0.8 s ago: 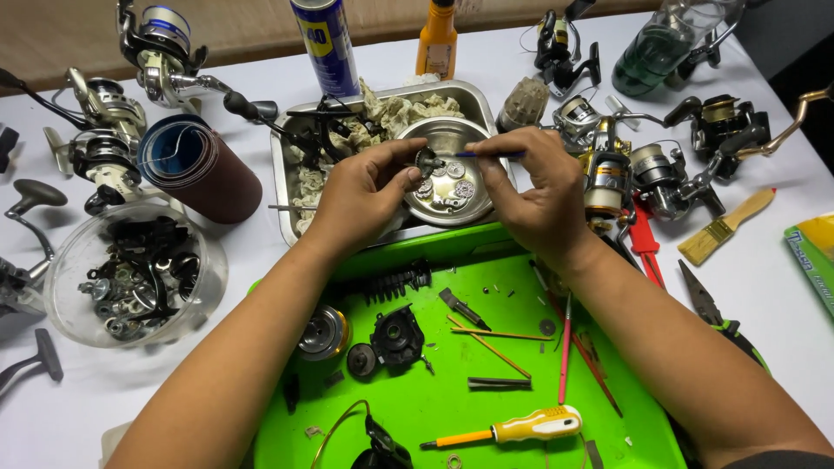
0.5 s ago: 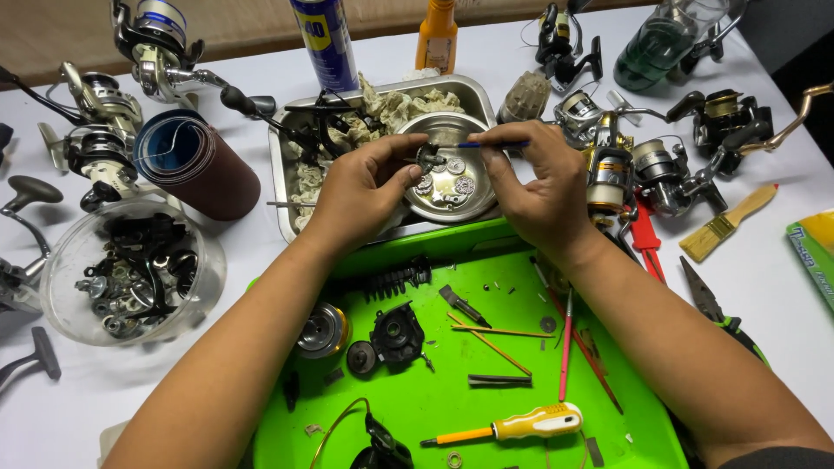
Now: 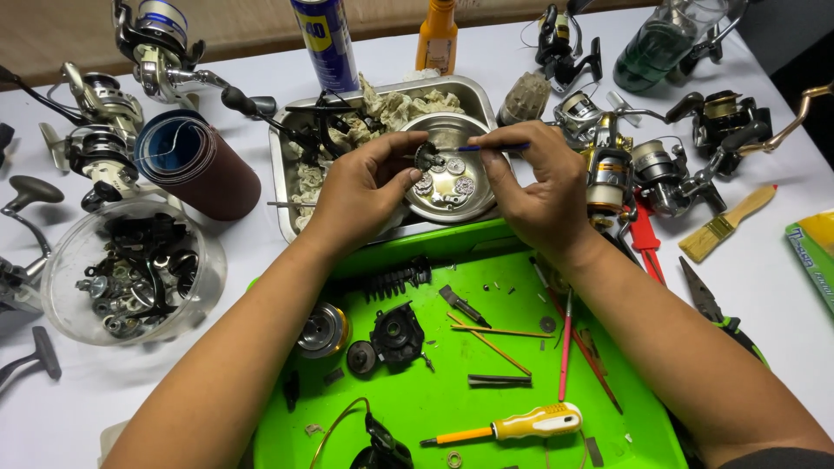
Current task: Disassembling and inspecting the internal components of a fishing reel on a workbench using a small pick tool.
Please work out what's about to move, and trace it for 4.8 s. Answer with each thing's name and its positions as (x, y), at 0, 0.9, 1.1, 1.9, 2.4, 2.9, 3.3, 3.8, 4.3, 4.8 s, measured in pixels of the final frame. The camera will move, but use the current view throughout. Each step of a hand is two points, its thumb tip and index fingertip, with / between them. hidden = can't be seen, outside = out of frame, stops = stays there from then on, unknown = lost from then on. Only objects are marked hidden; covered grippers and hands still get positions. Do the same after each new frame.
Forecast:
right hand: (486, 145)/(478, 145) (481, 153)/(476, 150) (475, 162)/(468, 158) (497, 142)/(488, 140) (475, 153)/(471, 148) (478, 149)/(475, 149) (491, 139)/(484, 139) (493, 140)/(487, 137) (488, 142)/(485, 139) (484, 150)/(481, 144)

